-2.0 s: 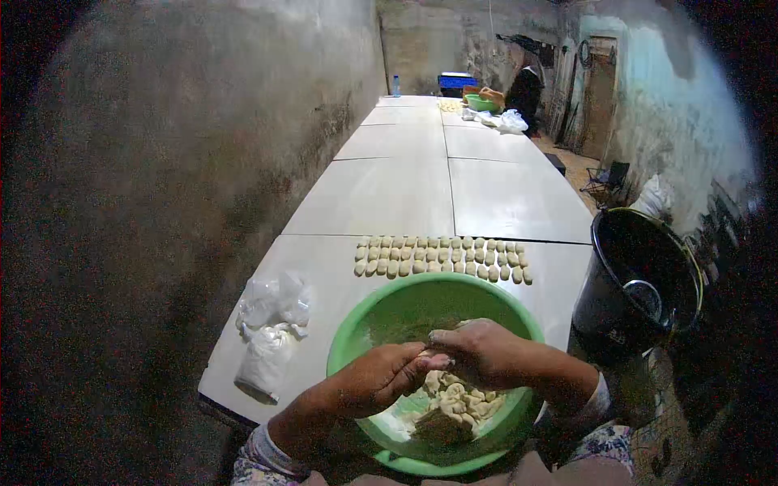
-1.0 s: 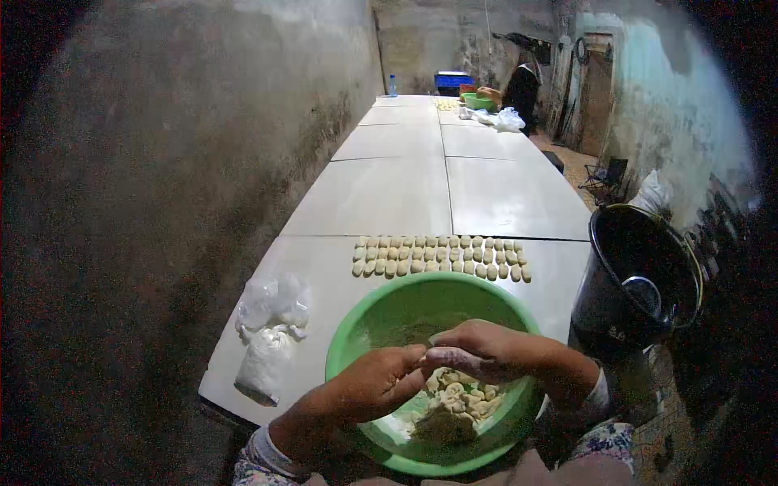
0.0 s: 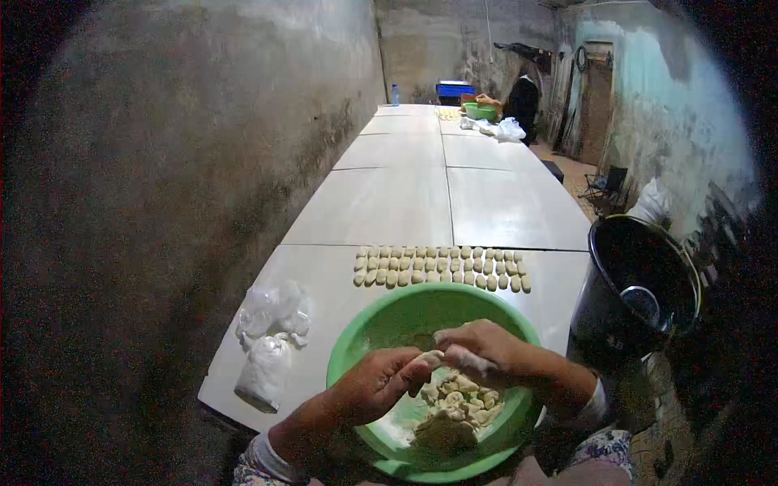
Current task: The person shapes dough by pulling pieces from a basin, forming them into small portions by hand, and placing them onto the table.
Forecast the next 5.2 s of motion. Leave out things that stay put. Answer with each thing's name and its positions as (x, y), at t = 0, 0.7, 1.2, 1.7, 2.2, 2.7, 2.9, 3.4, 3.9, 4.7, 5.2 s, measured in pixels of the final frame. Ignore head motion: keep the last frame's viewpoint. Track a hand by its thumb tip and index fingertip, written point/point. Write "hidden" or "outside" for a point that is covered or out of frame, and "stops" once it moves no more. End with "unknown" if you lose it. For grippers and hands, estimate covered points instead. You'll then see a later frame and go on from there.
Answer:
green plastic basin: (435, 382) (435, 382) (435, 382) (435, 382) (435, 382) (409, 378) (394, 370) (394, 370) (398, 372) (417, 381) (416, 372)
small oval dough piece: (432, 357) (430, 359) (423, 358) (428, 356) (430, 359) (504, 256) (508, 282) (496, 298) (489, 288) (451, 236) (445, 241)
heap of dough lumps: (455, 414) (455, 414) (455, 414) (455, 414) (455, 414) (424, 410) (409, 403) (411, 403) (412, 407) (428, 416) (427, 410)
left hand: (423, 357)/(422, 378) (428, 363)/(431, 371) (421, 364)/(429, 380) (426, 364)/(433, 361) (427, 379)/(426, 355) (346, 326)/(348, 293) (335, 320)/(336, 290) (335, 320)/(336, 292) (342, 319)/(345, 292) (363, 312)/(371, 304) (362, 308)/(373, 300)
right hand: (440, 352)/(440, 351) (435, 352)/(433, 357) (429, 380)/(431, 358) (434, 357)/(441, 350) (446, 367)/(436, 357) (517, 267)/(507, 247) (504, 281)/(505, 273) (507, 294)/(499, 284) (494, 294)/(491, 289) (446, 231)/(454, 227) (448, 224)/(445, 220)

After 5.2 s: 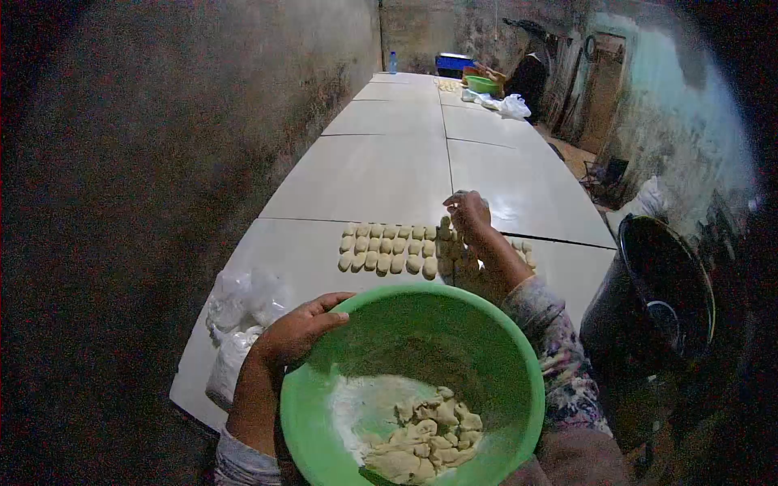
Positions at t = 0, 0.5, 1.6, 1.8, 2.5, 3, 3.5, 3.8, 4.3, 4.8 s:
small dough piece: hidden hidden hidden (427, 409) (424, 365) (416, 391) (416, 380) (416, 374) (418, 380) (414, 371)
left hand: (348, 311)/(361, 297) (347, 317)/(359, 301) (344, 316)/(358, 301) (344, 314)/(357, 298) (361, 343)/(357, 311) (424, 399)/(416, 378) (418, 386)/(408, 383) (409, 383)/(409, 368) (429, 401)/(425, 369) (414, 367)/(406, 371)
right hand: (451, 203)/(448, 198) (466, 195)/(462, 191) (450, 424)/(427, 409) (456, 425)/(434, 410) (443, 346)/(423, 356) (431, 382)/(433, 378) (431, 370)/(423, 364) (430, 370)/(427, 370) (432, 349)/(421, 352) (438, 357)/(427, 358)

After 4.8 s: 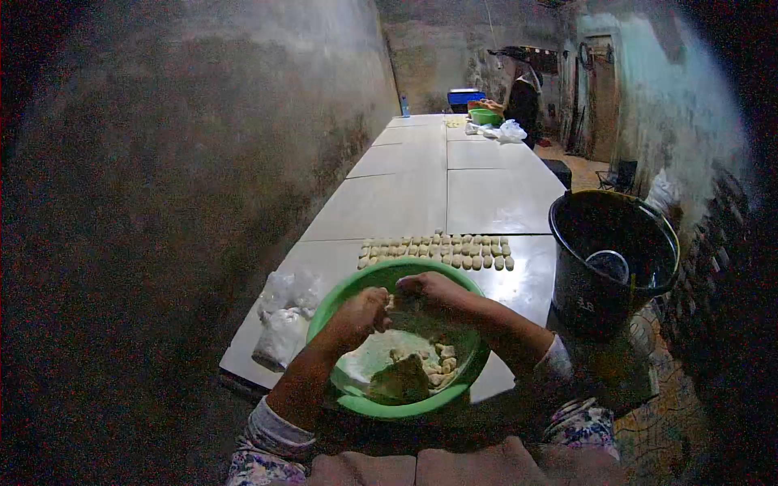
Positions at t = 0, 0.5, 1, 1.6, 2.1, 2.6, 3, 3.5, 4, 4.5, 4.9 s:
small dough piece: (390, 301) (393, 315) (390, 314) (411, 333) (406, 328) (400, 316) (391, 267) (395, 277) (399, 298) (379, 268) (389, 274)
left hand: (387, 295)/(387, 304) (392, 315)/(387, 328) (392, 315)/(385, 334) (406, 337)/(388, 333) (394, 331)/(389, 331) (390, 316)/(384, 318) (381, 266)/(386, 277) (392, 279)/(391, 293) (395, 306)/(403, 309) (383, 255)/(375, 280) (388, 262)/(404, 270)
right hand: (403, 289)/(400, 295) (395, 310)/(399, 312) (396, 322)/(397, 316) (421, 339)/(417, 338) (414, 333)/(414, 335) (412, 328)/(422, 335) (440, 349)/(439, 342) (394, 294)/(402, 279) (401, 314)/(404, 310) (416, 326)/(414, 325) (418, 337)/(424, 331)

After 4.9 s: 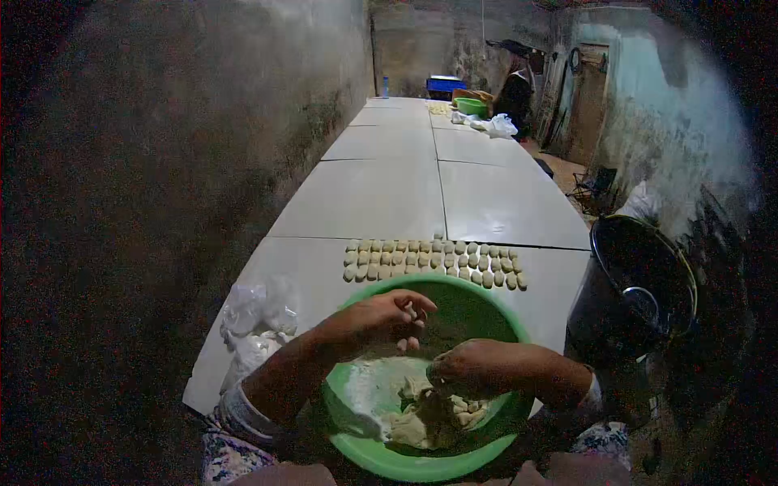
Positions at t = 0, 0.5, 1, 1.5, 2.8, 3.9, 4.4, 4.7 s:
small dough piece: (412, 313) (409, 303) (417, 316) (419, 322) (419, 327) (425, 330) (396, 316) (410, 318)
left hand: (415, 299)/(431, 307) (413, 296)/(408, 316) (425, 313)/(415, 334) (428, 322)/(416, 338) (430, 332)/(419, 338) (433, 335)/(429, 341) (398, 306)/(389, 327) (404, 297)/(400, 328)
right hand: (445, 388)/(448, 378) (445, 414)/(405, 412) (441, 416)/(430, 411) (446, 416)/(441, 411) (464, 444)/(441, 436) (440, 347)/(444, 331) (445, 403)/(429, 389) (456, 431)/(431, 414)

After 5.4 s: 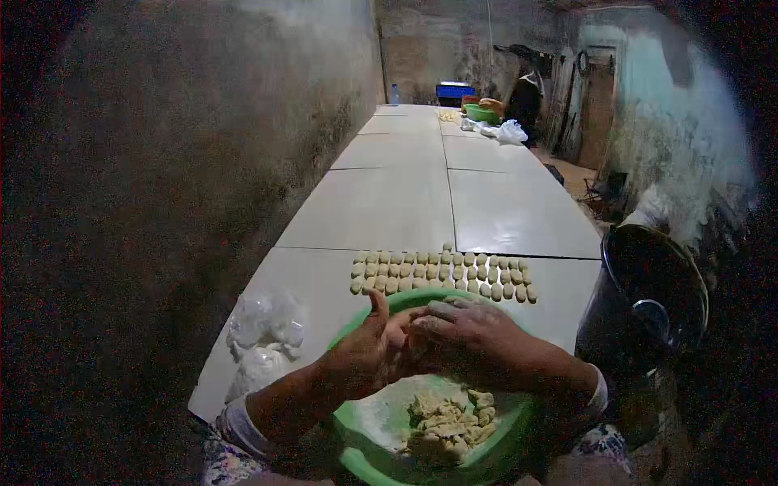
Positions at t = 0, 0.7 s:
left hand: (372, 282)/(444, 309) (420, 325)/(443, 322)

